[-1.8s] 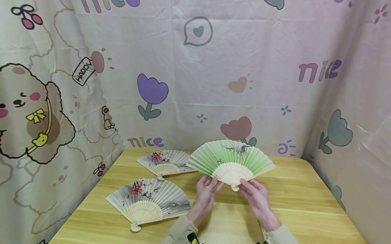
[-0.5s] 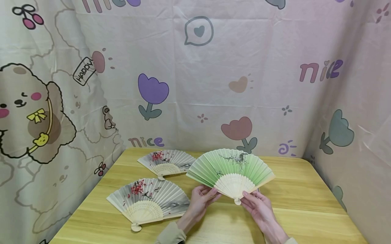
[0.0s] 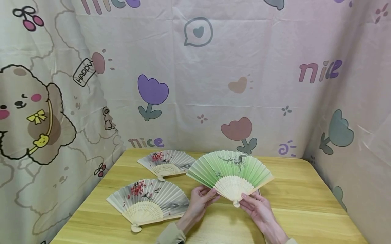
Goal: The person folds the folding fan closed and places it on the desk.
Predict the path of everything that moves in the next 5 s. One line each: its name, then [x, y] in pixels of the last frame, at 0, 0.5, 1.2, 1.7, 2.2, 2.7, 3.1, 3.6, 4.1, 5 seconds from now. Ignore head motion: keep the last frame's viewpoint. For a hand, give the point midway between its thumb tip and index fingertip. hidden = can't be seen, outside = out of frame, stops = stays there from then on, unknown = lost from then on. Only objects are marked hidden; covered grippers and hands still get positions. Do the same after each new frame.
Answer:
green folding fan: [232, 176] [231, 177] [229, 178] [229, 177] [230, 177] [228, 179] [226, 181] stops
right hand: [241, 195] [240, 196] [237, 197] [237, 197] [238, 198] [237, 199] [236, 200] [235, 202] stops

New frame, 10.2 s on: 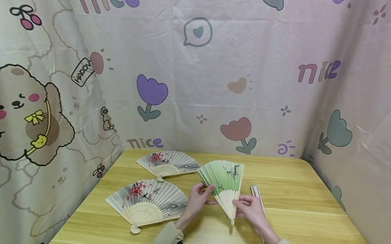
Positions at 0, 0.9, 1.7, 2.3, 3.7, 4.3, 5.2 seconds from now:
green folding fan: [224, 188] [222, 188] [222, 188] [221, 189] [220, 191] [219, 193] [217, 193]
right hand: [230, 204] [229, 205] [228, 206] [227, 206] [226, 208] [225, 211] [223, 211]

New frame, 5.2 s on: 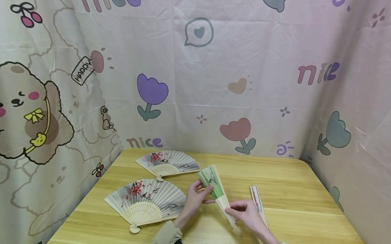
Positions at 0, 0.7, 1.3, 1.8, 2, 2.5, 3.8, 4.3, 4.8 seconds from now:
green folding fan: [217, 193] [218, 195] [218, 196] [218, 197] [218, 199] [221, 200] [235, 205] [240, 208] [243, 209]
left hand: [209, 186] [210, 187] [210, 187] [211, 187] [211, 188] [212, 186] [227, 191] [232, 196] [234, 200]
right hand: [223, 211] [223, 212] [222, 214] [222, 215] [222, 215] [223, 216] [234, 219] [240, 222] [244, 222]

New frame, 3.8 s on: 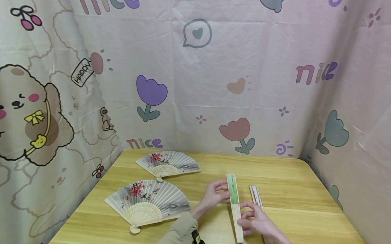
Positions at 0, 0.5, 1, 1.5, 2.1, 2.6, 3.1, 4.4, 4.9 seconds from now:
green folding fan: [235, 205] [240, 208] [243, 209] [244, 211] stops
left hand: [227, 190] [232, 196] [234, 199] [234, 201] [227, 195] [213, 188] [189, 185] [131, 185] [119, 191]
right hand: [234, 218] [240, 221] [244, 222] [246, 222] [243, 213] [231, 208] [217, 204] [191, 200] [184, 206]

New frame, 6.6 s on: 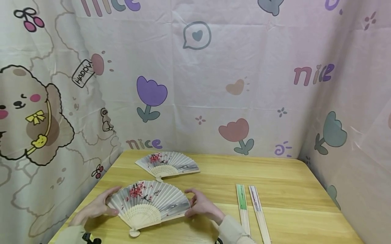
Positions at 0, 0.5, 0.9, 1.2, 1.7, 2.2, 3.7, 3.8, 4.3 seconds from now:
gray folding fan with red blossoms: [147, 204] [149, 202] [152, 195] [154, 193] [163, 191] [170, 173] [201, 160] [201, 160] [204, 162]
left hand: [113, 202] [114, 197] [113, 191] [114, 186] [121, 182] [121, 172] [175, 170] [178, 171] [187, 177]
right hand: [181, 206] [187, 198] [191, 195] [193, 193] [202, 186] [205, 180] [204, 178] [205, 179] [208, 181]

